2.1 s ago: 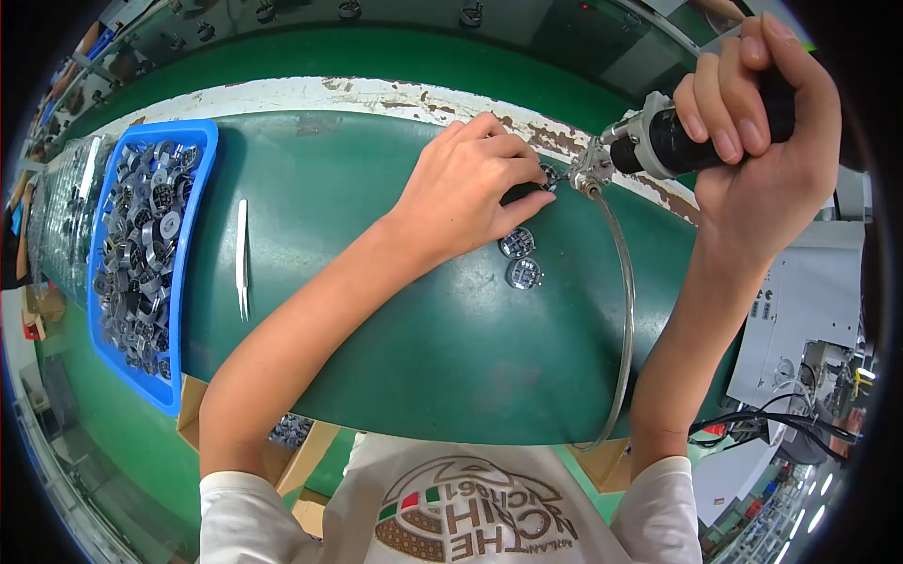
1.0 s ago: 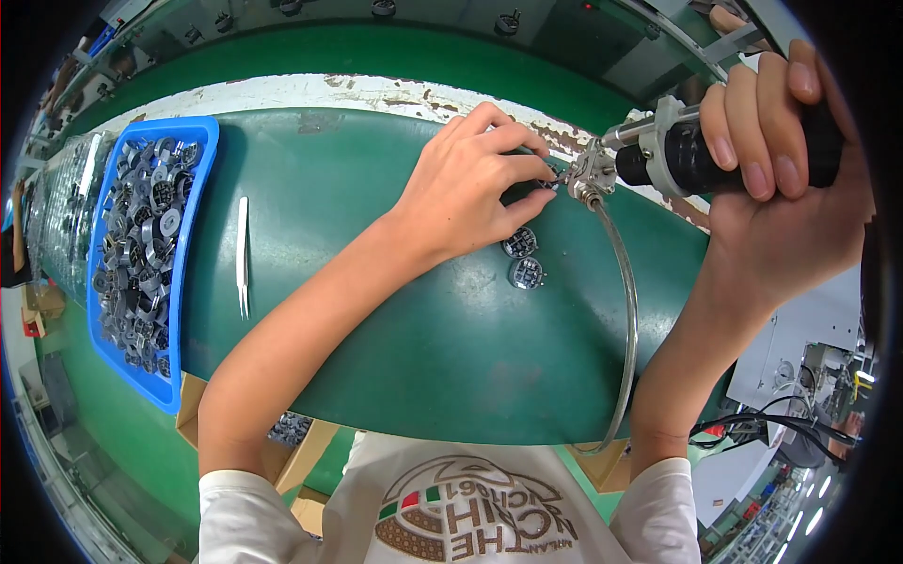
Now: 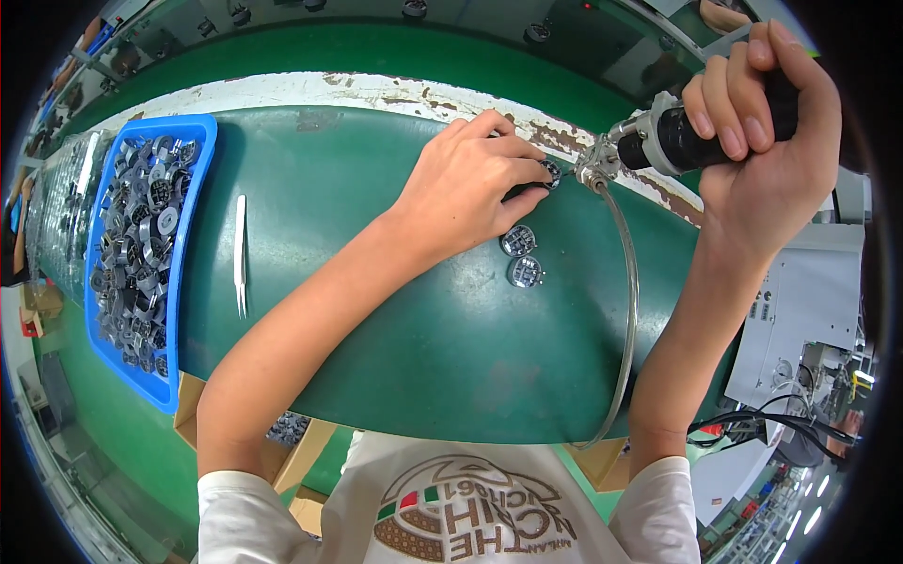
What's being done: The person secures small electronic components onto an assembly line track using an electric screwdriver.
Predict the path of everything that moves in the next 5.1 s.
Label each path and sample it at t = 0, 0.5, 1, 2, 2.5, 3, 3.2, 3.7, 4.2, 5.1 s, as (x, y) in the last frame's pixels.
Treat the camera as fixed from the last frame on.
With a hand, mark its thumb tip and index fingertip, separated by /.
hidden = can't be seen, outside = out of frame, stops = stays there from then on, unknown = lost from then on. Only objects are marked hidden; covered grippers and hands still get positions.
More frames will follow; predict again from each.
black electric screwdriver: (691, 135) (683, 132) (679, 130) (695, 116) (826, 177) hidden (844, 170) (781, 124) (761, 113) (775, 106)
small round electronic component: (547, 175) (545, 174) (543, 174) (546, 174) (523, 227) stops
small round electronic component: (413, 7) (413, 7) (413, 7) (413, 7) (413, 7) (513, 28) (574, 77) (573, 185) (569, 179) (582, 175)
right hand: (787, 52)/(756, 60) (776, 44)/(748, 62) (775, 44)/(747, 63) (746, 7)/(735, 62) unknown

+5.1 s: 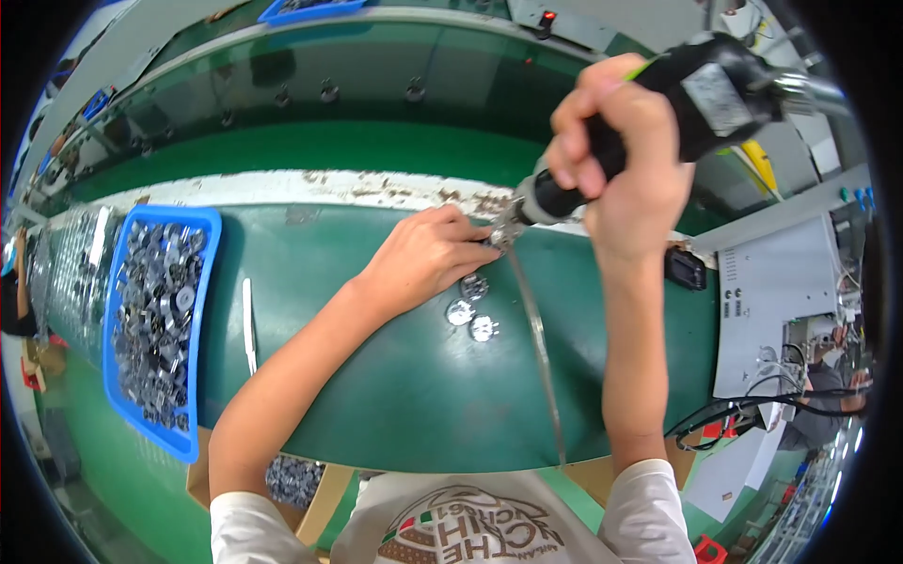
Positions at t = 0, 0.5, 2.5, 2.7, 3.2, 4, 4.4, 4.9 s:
black electric screwdriver: (642, 134) (622, 107) (619, 114) (646, 151) (720, 185) (757, 170) (735, 166) (656, 150)
small round electronic component: (497, 241) (485, 242) (485, 240) (473, 247) (477, 309) stops
small round electronic component: (329, 92) (329, 92) (329, 92) (329, 92) (329, 92) (469, 196) (518, 241) (507, 257)
left hand: (477, 265)/(489, 252) (471, 265)/(483, 252) (491, 257)/(487, 245) (487, 252)/(482, 243) (476, 311)/(478, 295) (441, 106)/(428, 98) (497, 246)/(500, 232) (500, 273)/(503, 261)
right hand: (606, 70)/(576, 97) (558, 70)/(556, 108) (584, 53)/(573, 85) (645, 80)/(634, 116) (747, 115)/(723, 139) (745, 100)/(715, 120) (748, 89)/(707, 109) (670, 73)/(635, 104)

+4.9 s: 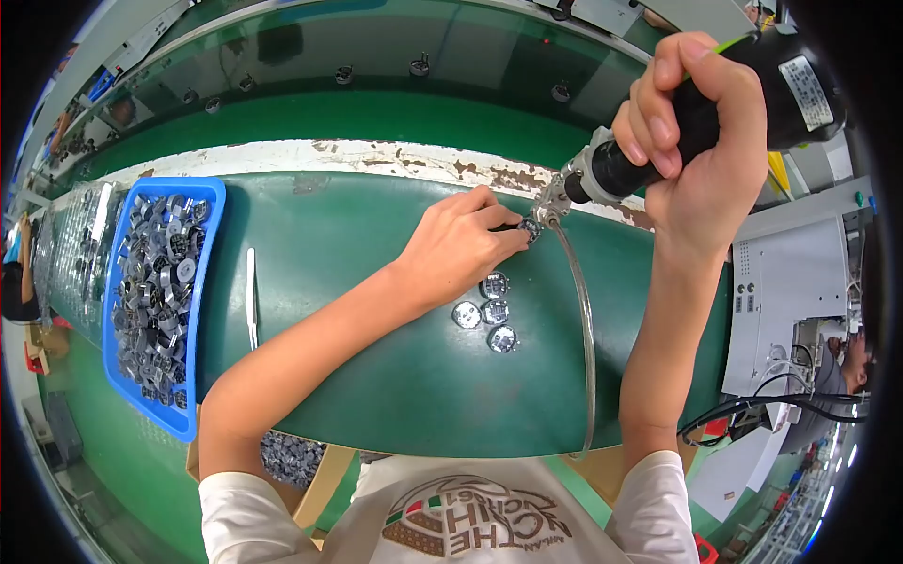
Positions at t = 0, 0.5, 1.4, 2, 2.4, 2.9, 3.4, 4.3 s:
black electric screwdriver: (689, 124) (670, 117) (659, 113) (709, 155) (725, 161) (734, 174) (725, 169) (669, 120)
left hand: (515, 249)/(519, 237) (513, 249)/(517, 237) (516, 246)/(516, 234) (524, 229)/(521, 215) (513, 219)/(516, 209) (513, 215)/(516, 206) (514, 217)/(516, 201) (519, 243)/(508, 215)
right hand: (704, 49)/(668, 77) (658, 30)/(631, 67) (625, 35)/(619, 79) (773, 75)/(729, 98) (795, 90)/(747, 103) (820, 103)/(773, 112) (819, 116)/(770, 115) (744, 92)/(706, 117)

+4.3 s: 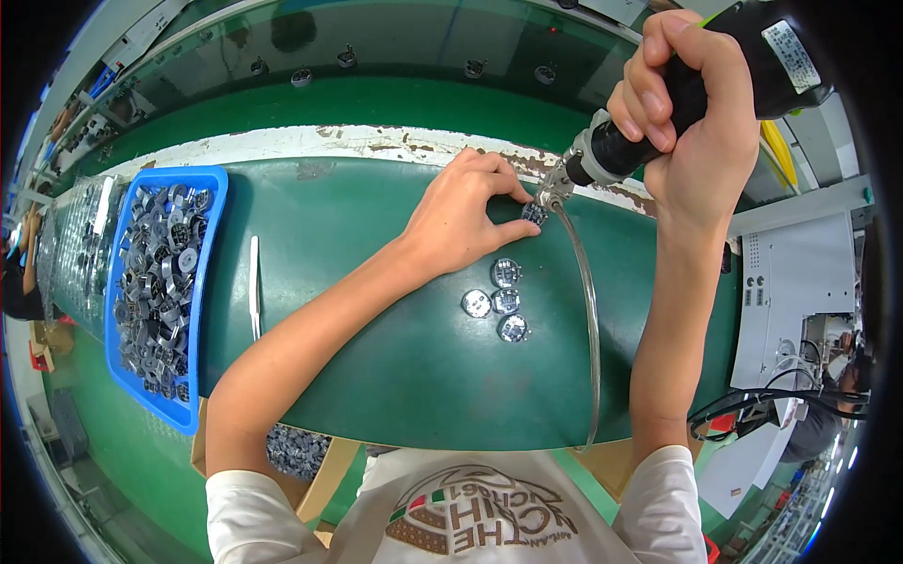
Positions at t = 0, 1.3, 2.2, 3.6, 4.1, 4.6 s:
black electric screwdriver: (680, 99) (676, 101) (678, 105) (753, 148) (765, 136) (711, 113)
small round electronic component: (533, 213) (514, 203) (516, 202) (501, 291) stops
small round electronic component: (301, 78) (301, 78) (301, 78) hidden hidden (540, 225)
left hand: (526, 230)/(514, 202) (523, 224)/(492, 198) (527, 224)/(496, 198) (431, 106)/(421, 96) (459, 105)/(448, 98) (508, 243)/(516, 229)
right hand: (755, 72)/(718, 97) (765, 87)/(725, 111) (679, 31)/(656, 65) (807, 77)/(771, 84) (800, 66)/(763, 93) (717, 30)/(686, 69)

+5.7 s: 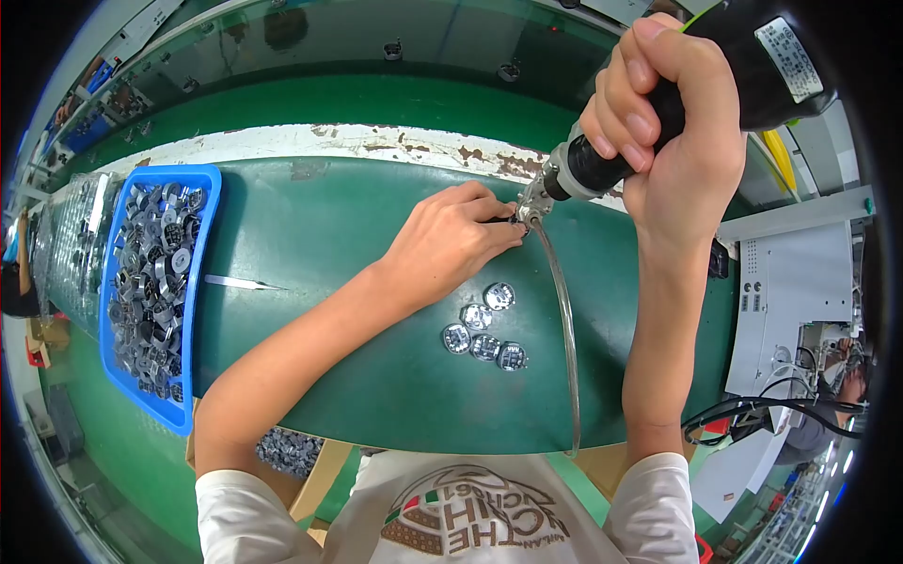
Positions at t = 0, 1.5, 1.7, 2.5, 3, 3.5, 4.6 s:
black electric screwdriver: (667, 106) hidden (671, 113) (740, 197) (796, 165) (798, 165) (660, 114)
small round electronic component: (516, 220) (510, 213) (509, 212) (503, 216) (487, 313) stops
small round electronic component: (392, 51) (392, 51) (392, 51) (392, 51) (392, 51) (532, 80) (500, 215)
left hand: (507, 245)/(513, 229) (510, 233)/(497, 217) (509, 233)/(497, 217) (506, 237)/(497, 217) (487, 114)/(474, 102) (497, 92)/(494, 87) (496, 235)/(505, 221)

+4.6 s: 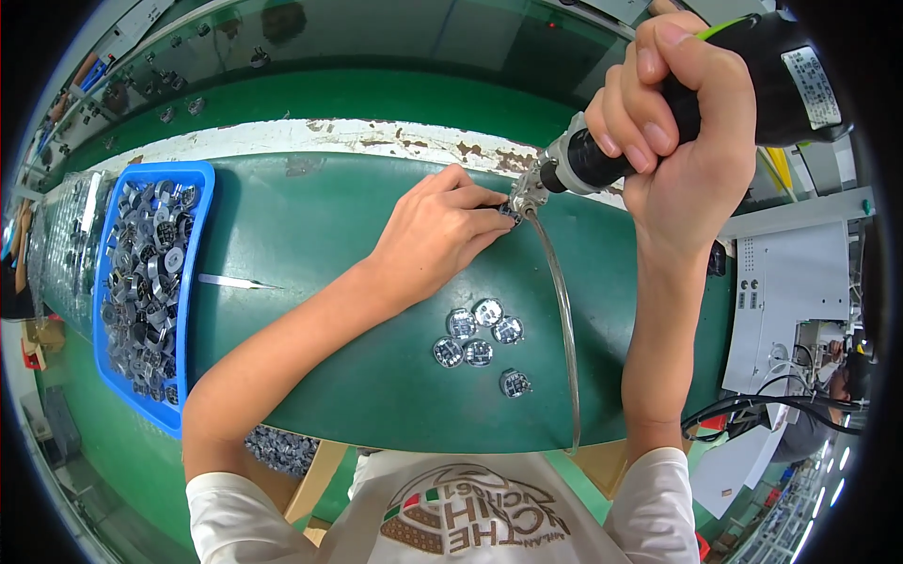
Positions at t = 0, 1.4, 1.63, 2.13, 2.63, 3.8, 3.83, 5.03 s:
black electric screwdriver: (670, 113) (684, 131) (685, 132) (675, 127) (679, 119) (841, 245) (838, 239) (797, 190)
left hand: (495, 233)/(505, 218) (496, 224)/(498, 214) (496, 225)/(498, 212) (496, 224)/(496, 212) (497, 222)/(488, 215) (520, 349)/(519, 326) (515, 340)/(513, 316) (82, 224)/(114, 212)
right hand: (688, 31)/(662, 73) (707, 44)/(678, 85) (704, 46)/(676, 87) (692, 39)/(671, 88) (690, 31)/(681, 91) unknown

